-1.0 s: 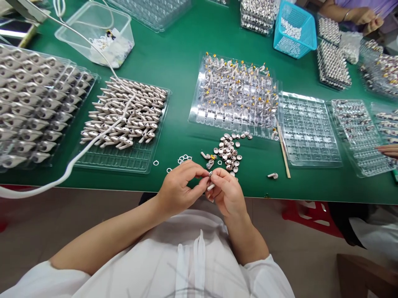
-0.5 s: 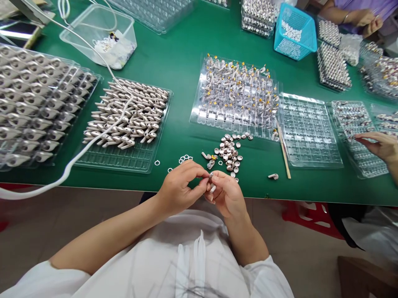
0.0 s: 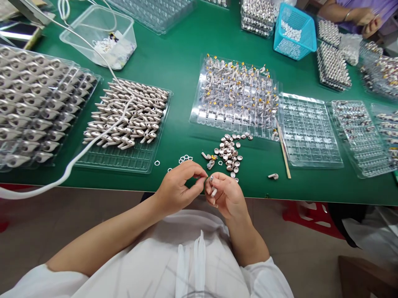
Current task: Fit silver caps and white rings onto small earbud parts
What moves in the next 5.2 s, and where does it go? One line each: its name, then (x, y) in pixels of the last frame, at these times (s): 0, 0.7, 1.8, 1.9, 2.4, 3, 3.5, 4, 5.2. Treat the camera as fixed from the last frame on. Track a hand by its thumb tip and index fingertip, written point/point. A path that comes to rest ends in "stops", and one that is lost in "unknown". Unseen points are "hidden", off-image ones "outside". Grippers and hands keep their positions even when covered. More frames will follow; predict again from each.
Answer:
small silver earbud body: (213, 189) (210, 187) (203, 199) (203, 200) (203, 200) (202, 201) (203, 200) (202, 202) (203, 199)
small white ring: hidden (208, 188) (199, 203) (199, 202) (199, 203) (198, 203) (199, 202) (197, 204) (199, 200)
left hand: (202, 177)/(206, 181) (206, 183)/(209, 186) (204, 198)/(199, 199) (204, 197)/(199, 201) (202, 198)/(198, 200) (202, 199)/(196, 203) (202, 196)/(197, 201) (201, 198)/(195, 204) (199, 192)/(194, 198)
right hand: (213, 179)/(213, 186) (213, 194)/(210, 193) (206, 206)/(200, 203) (206, 206)/(200, 205) (204, 206)/(202, 205) stops

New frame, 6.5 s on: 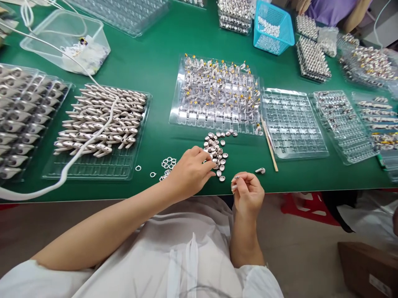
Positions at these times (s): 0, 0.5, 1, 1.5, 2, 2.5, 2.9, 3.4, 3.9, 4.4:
small silver earbud body: (234, 186) (233, 186) (213, 193) (189, 189) (187, 189) (194, 185) (189, 185) (191, 187) (189, 192) (190, 182)
round silver cap: hidden hidden (205, 184) (186, 182) (184, 183) (183, 178) (186, 179) (187, 180) (185, 180) (183, 179)
left hand: (214, 171)/(214, 167) (219, 174)/(217, 176) (202, 189)/(203, 188) (184, 185)/(187, 182) (181, 185)/(192, 174) (182, 182)/(190, 176) (184, 182)/(190, 175) (185, 182)/(190, 179) (182, 186)/(190, 184) (182, 180)/(184, 176)
right hand: (238, 178)/(239, 180) (236, 178)/(237, 181) (216, 194)/(216, 195) (193, 193)/(191, 193) (191, 185)/(189, 187) (197, 179)/(196, 181) (191, 182)/(192, 186) (192, 182)/(194, 186) (188, 184)/(196, 187) (185, 189)/(191, 175)

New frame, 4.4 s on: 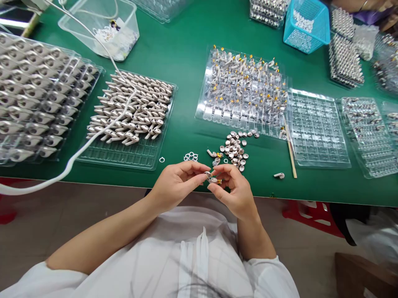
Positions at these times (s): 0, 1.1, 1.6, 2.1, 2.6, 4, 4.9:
round silver cap: (208, 175) (209, 179) (213, 178) (215, 183) (215, 180) stops
left hand: (208, 177)/(209, 173) (211, 179)/(211, 180) (216, 180)/(218, 177) (215, 185)/(219, 183) (218, 183)/(219, 180) (215, 178)/(217, 176) (211, 180)/(214, 180)
right hand: (209, 186)/(215, 172) (215, 184)/(216, 176) (215, 180)/(217, 176) (215, 186)/(221, 181) (215, 183)/(219, 179) (223, 181)/(221, 179) (220, 184)/(219, 180)

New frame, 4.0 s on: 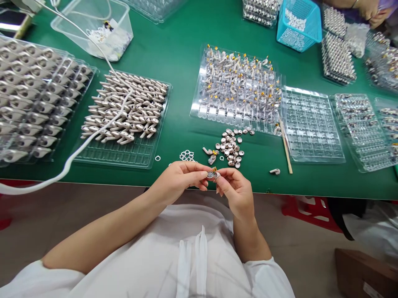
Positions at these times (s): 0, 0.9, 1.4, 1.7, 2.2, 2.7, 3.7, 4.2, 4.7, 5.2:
small silver earbud body: (213, 175) (212, 177) (213, 182) (215, 186) (210, 182) (209, 178) (211, 176) (211, 177) (212, 182) (209, 181)
round silver cap: (210, 175) (208, 177) (211, 187) (213, 184) (205, 178) (207, 178) (210, 174) (211, 174) (212, 178) (210, 175)
left hand: (210, 174)/(213, 172) (206, 177)/(210, 176) (209, 179)/(210, 181) (212, 185)/(213, 175) (209, 184)/(208, 179) (207, 183)/(210, 177) (213, 179)/(216, 172) (212, 178)/(212, 172) (213, 182)/(214, 178) (213, 179)/(213, 177)

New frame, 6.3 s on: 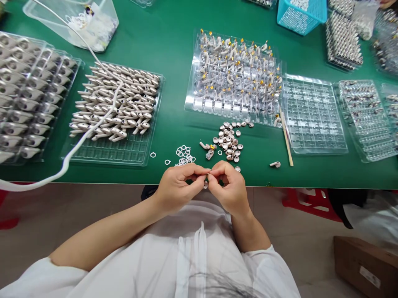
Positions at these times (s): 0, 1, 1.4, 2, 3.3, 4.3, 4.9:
small silver earbud body: (206, 181) (208, 170) (210, 171) (209, 172) (205, 175) (210, 174) (209, 177)
round silver cap: hidden (207, 166) (209, 169) (211, 172) (208, 178) (214, 177) (210, 177)
left hand: (205, 177)/(211, 175) (208, 166)/(209, 165) (210, 172)/(210, 171) (209, 175)/(209, 174) (212, 179)/(207, 183) (206, 180)/(208, 167) (202, 179)/(210, 179)

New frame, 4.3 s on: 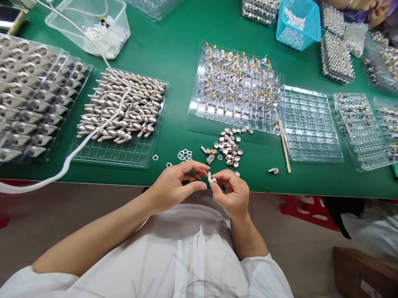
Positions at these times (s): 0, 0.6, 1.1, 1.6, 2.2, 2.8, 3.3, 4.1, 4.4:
left hand: (207, 184)/(209, 171) (203, 183)/(210, 183) (206, 181)/(211, 174) (205, 181)/(213, 177) (206, 182)/(214, 180) (203, 183)/(214, 183) (203, 183)/(216, 183) (202, 182)/(214, 183) (201, 183)/(212, 185)

